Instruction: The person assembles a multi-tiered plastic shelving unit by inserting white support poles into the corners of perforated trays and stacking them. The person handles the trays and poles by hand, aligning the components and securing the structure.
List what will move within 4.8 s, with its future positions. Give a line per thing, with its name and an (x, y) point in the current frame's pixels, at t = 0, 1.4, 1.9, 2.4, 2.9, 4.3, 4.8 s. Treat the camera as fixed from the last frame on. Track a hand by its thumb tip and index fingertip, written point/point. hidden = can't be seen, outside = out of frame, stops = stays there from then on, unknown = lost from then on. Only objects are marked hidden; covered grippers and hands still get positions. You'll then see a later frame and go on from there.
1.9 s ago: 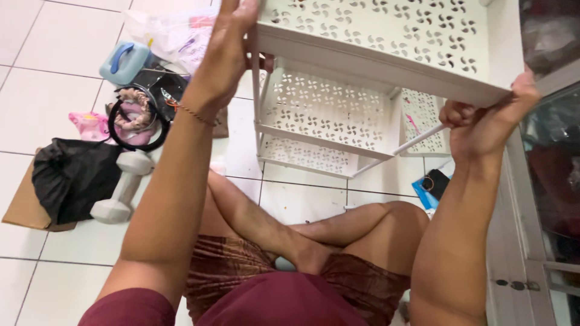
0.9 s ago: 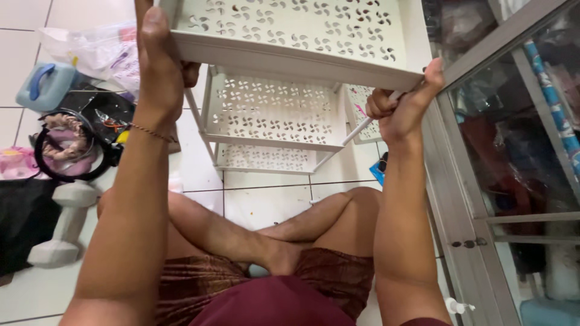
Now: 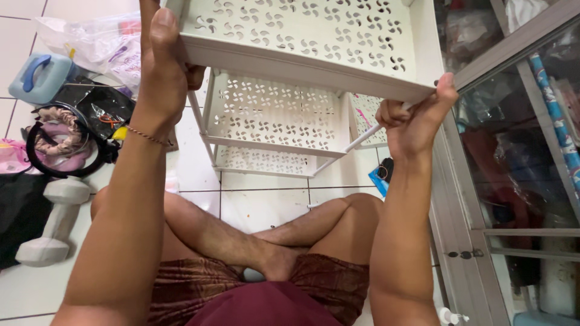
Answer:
white three-tier plastic shelving unit: (292, 83) (283, 82) (259, 73) (245, 57) (253, 57) (272, 79) (273, 74)
left hand: (165, 16)/outside (150, 15)/(180, 20) (151, 41)/(197, 67) (164, 48)/(192, 79) (169, 51)/(195, 79) (150, 22)/(188, 55) (146, 19)/(180, 37)
right hand: (457, 81)/(404, 106) (453, 76)/(427, 72) (183, 46)/(160, 9) (188, 37)/(150, 7) (196, 35)/(160, 10) (440, 71)/(387, 94) (444, 71)/(405, 95)

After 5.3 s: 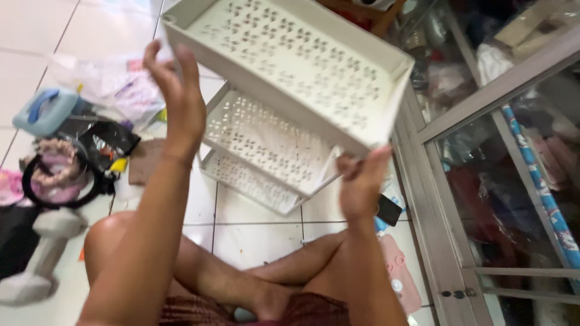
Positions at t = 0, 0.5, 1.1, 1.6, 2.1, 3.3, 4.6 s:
white three-tier plastic shelving unit: (279, 110) (260, 105) (277, 111) (267, 113) (265, 118) (262, 122) (261, 117)
left hand: (180, 51)/(160, 40) (265, 145)/(224, 117) (229, 103)/(216, 83) (201, 92)/(218, 84) (195, 103)/(207, 82) (194, 100)/(202, 91) (192, 95)/(194, 81)
right hand: (382, 148)/(364, 135) (361, 117)/(334, 114) (353, 107)/(325, 141) (355, 111)/(306, 134) (355, 116)/(328, 148) (343, 118)/(321, 152) (352, 120)/(308, 135)

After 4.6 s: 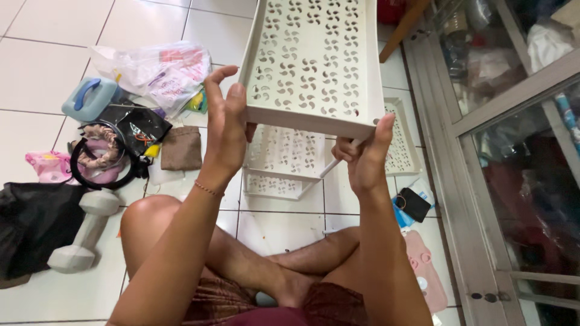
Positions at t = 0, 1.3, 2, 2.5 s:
white three-tier plastic shelving unit: (301, 110) (311, 107) (341, 91) (327, 87)
left hand: (237, 87)/(237, 73) (228, 53)/(245, 62) (263, 79)/(254, 38) (312, 127)/(291, 91)
right hand: (396, 116)/(346, 130) (318, 154)/(322, 131) (418, 132)/(408, 126) (394, 142)/(393, 134)

